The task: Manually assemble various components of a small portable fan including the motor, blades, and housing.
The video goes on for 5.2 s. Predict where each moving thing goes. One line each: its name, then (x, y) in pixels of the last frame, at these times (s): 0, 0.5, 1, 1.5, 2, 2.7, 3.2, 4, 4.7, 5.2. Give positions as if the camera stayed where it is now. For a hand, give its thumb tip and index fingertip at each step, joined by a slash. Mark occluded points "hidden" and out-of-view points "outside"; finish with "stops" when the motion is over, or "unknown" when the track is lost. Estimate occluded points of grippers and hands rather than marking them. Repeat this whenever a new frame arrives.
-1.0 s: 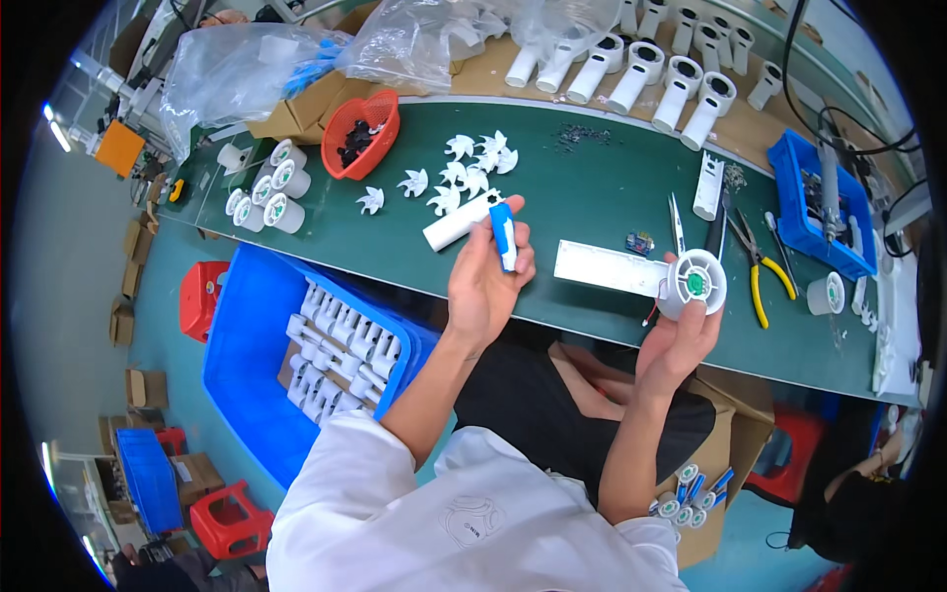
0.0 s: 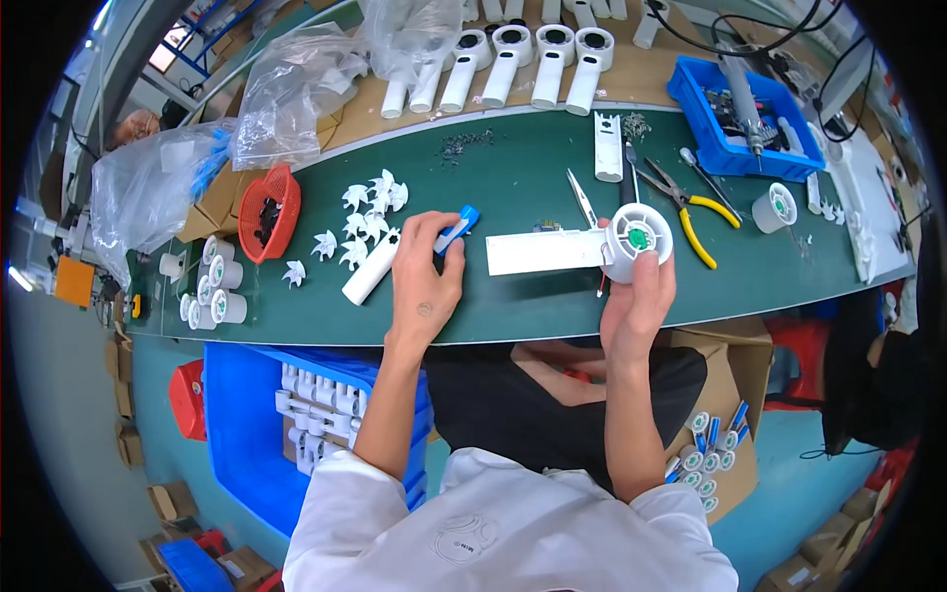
white fan housing with handle: (589, 249) (552, 279) (575, 346) (560, 353) (584, 334) (565, 306) (561, 315) (563, 313) (479, 25) (350, 5)
white cylindrical motor module with green board: (639, 237) (594, 255) (545, 319) (522, 330) (401, 259) (317, 176) stops
left hand: (457, 245)/(456, 221) (508, 297)/(496, 258) (555, 357)/(554, 279) (521, 357)/(526, 299) (392, 287)/(366, 230) (359, 202)/(345, 182) (572, 356)/(546, 310) (546, 350)/(549, 306) (448, 52)/(459, 39) (372, 14)/(366, 17)
right hand: (652, 251)/(640, 217) (600, 274)/(606, 215) (582, 279)/(563, 280) (556, 290)/(544, 293) (602, 263)/(567, 278) (608, 251)/(565, 245) (628, 273)/(579, 236) (602, 275)/(570, 237) (595, 284)/(585, 263) (595, 291)/(590, 279)

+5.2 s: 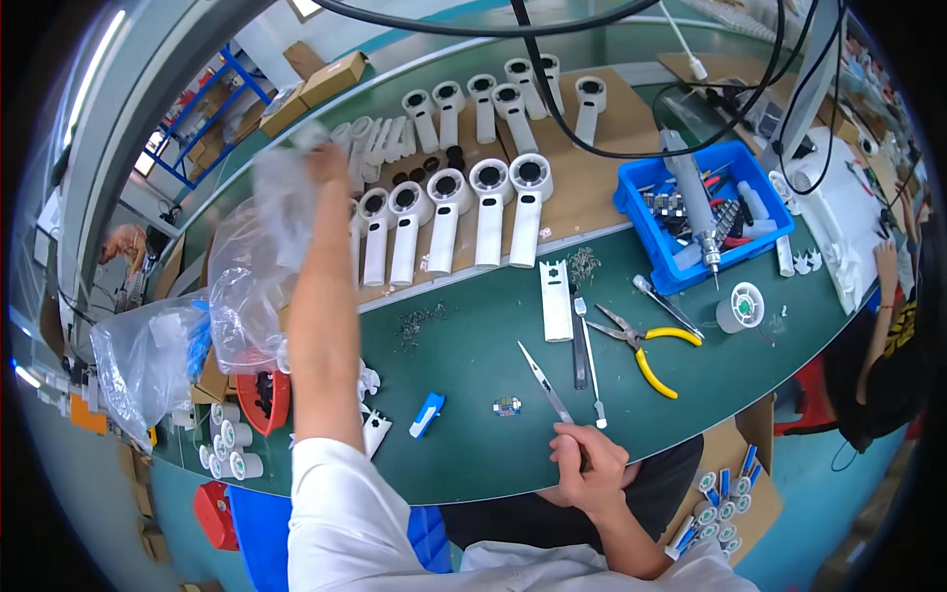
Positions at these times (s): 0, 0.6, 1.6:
white fan housing with handle: (312, 139) (355, 115) hidden
left hand: (334, 147)/(330, 150) (367, 134)/(344, 128) (381, 245)/(371, 216)
right hand: (566, 437)/(560, 427) (577, 437)/(569, 426) (558, 410)/(554, 402)

